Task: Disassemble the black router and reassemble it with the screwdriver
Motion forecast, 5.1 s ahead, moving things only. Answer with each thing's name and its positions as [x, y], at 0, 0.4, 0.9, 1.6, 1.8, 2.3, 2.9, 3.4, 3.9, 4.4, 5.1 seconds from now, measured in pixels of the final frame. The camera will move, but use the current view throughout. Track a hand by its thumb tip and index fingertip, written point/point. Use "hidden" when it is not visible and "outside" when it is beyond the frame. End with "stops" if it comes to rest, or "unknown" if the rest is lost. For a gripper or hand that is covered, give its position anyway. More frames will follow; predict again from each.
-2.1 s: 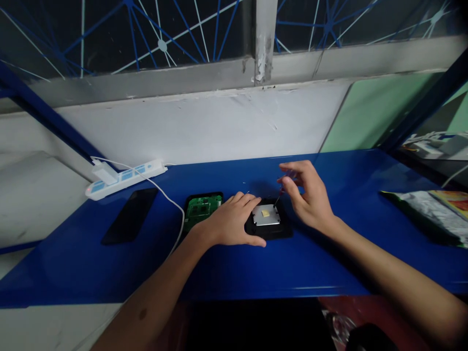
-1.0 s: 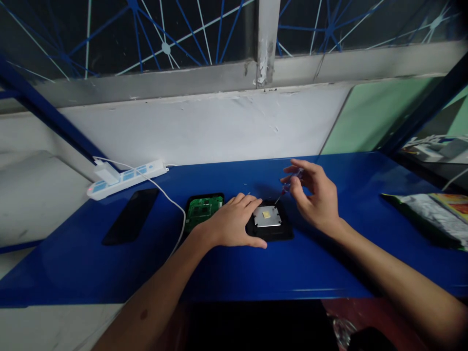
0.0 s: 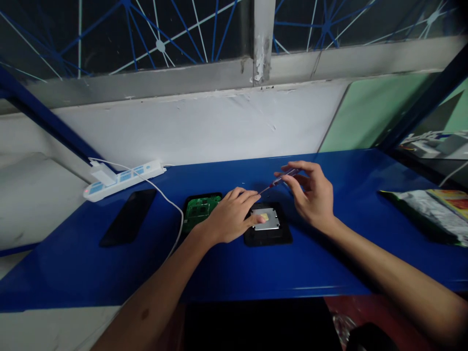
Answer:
small purple screwdriver: [278, 181] [284, 190] [281, 197] [281, 203] [281, 204] [287, 203] [284, 203] [281, 205] stops
left hand: [268, 220]/[264, 197] [260, 211]/[256, 192] [267, 256]/[259, 206] [265, 255]/[259, 209] stops
right hand: [285, 178]/[288, 166] [285, 181]/[287, 165] [282, 185]/[282, 174] [280, 196]/[284, 191] [278, 195]/[282, 189] [290, 192]/[279, 186] [289, 195]/[277, 189] [279, 198]/[276, 188] [281, 197]/[276, 186] [276, 201]/[277, 192] [280, 198]/[277, 189]

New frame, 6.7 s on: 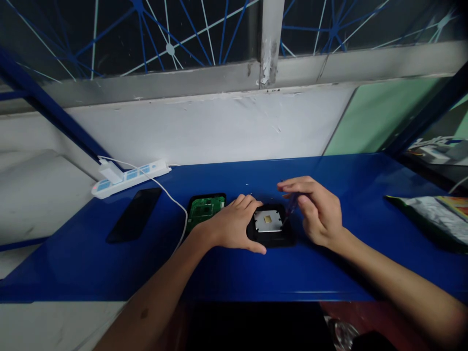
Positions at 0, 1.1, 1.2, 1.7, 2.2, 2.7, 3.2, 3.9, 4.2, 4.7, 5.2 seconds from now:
small purple screwdriver: [292, 205] [292, 204] [289, 205] [293, 203] [292, 200] [282, 187] [287, 185] [280, 189] [262, 198] [259, 203] [259, 205]
left hand: [266, 255]/[264, 208] [266, 255]/[265, 209] [266, 255]/[265, 208] [266, 255]/[265, 209] [266, 255]/[265, 208] [265, 215]/[263, 197] [265, 215]/[265, 204] [265, 256]/[259, 214] [261, 259]/[260, 210] stops
right hand: [298, 196]/[284, 192] [302, 195]/[286, 190] [295, 197]/[285, 191] [297, 195]/[283, 186] [297, 191]/[294, 174] [287, 183]/[290, 177] [294, 180]/[299, 172] [280, 184]/[283, 160] [260, 195]/[260, 176] [260, 198]/[260, 180] [261, 199]/[260, 181]

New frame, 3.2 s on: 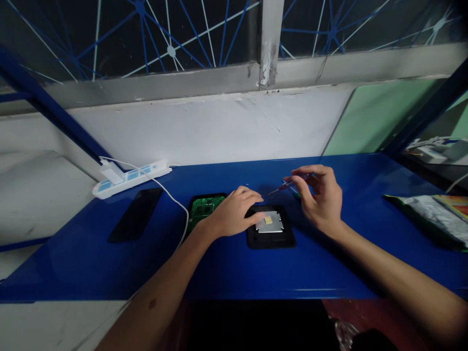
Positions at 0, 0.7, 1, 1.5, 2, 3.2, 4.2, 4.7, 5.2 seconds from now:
small purple screwdriver: [287, 184] [280, 189] [262, 198] [260, 202] [259, 204] [258, 205] [259, 201] [260, 204] [262, 201]
left hand: [265, 214]/[266, 203] [265, 255]/[259, 214] [262, 258]/[260, 210] [264, 258]/[261, 210] [263, 258]/[262, 211] [263, 258]/[268, 209] [263, 258]/[262, 212] stops
right hand: [293, 180]/[298, 172] [280, 184]/[283, 160] [260, 195]/[260, 175] [260, 198]/[260, 180] [261, 199]/[260, 181] [261, 204]/[255, 193] [264, 200]/[260, 183] [260, 203]/[261, 194] [259, 204]/[257, 191]

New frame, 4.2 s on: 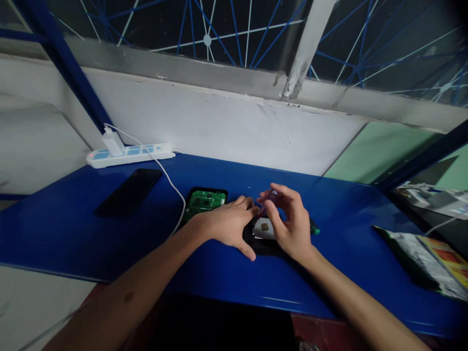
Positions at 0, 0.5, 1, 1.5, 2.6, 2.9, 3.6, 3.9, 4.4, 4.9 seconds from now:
right hand: [270, 205]/[271, 188] [265, 207]/[269, 198] [264, 208]/[266, 195] [268, 208]/[267, 193] [272, 206]/[268, 195] [279, 205]/[271, 192] [279, 205]/[272, 195] [280, 203]/[274, 188] [270, 205]/[268, 193] [272, 203]/[271, 186]

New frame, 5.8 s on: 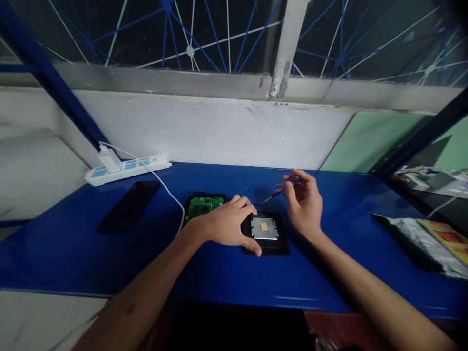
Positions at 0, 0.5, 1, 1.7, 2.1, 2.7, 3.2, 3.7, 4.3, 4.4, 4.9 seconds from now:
small purple screwdriver: [278, 192] [276, 191] [292, 187] hidden hidden hidden hidden hidden hidden hidden hidden
silver metal plate with yellow pad: [264, 228] [264, 228] [264, 228] [264, 228] [264, 227] [264, 226] [266, 218] [268, 208] [264, 205] [264, 205] [264, 210]
left hand: [262, 255]/[257, 219] [266, 231]/[262, 209] [264, 228]/[258, 210] [258, 265]/[253, 223] [257, 263]/[253, 224] [257, 266]/[255, 222] [261, 235]/[263, 206] [261, 218]/[267, 196] [258, 216]/[261, 194] stops
right hand: [287, 183]/[291, 171] [286, 185]/[289, 173] [281, 185]/[283, 178] [280, 199]/[280, 191] [267, 247]/[265, 218] [265, 241]/[264, 219] [267, 232]/[266, 209] [273, 224]/[273, 191] [272, 216]/[271, 192] [271, 217]/[271, 192] [270, 230]/[273, 198]

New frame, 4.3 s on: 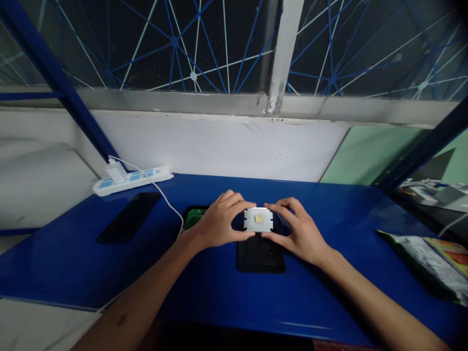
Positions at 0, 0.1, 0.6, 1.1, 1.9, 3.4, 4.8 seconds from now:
left hand: [252, 231]/[256, 208] [252, 231]/[256, 209] [253, 233]/[256, 211] [265, 242]/[261, 213] [258, 237]/[257, 209] [252, 232]/[250, 208] [262, 240]/[259, 210]
right hand: [266, 231]/[266, 206] [266, 232]/[265, 206] [263, 246]/[266, 212] [261, 255]/[264, 205] [264, 234]/[265, 212] [267, 232]/[268, 209] [260, 237]/[261, 214]

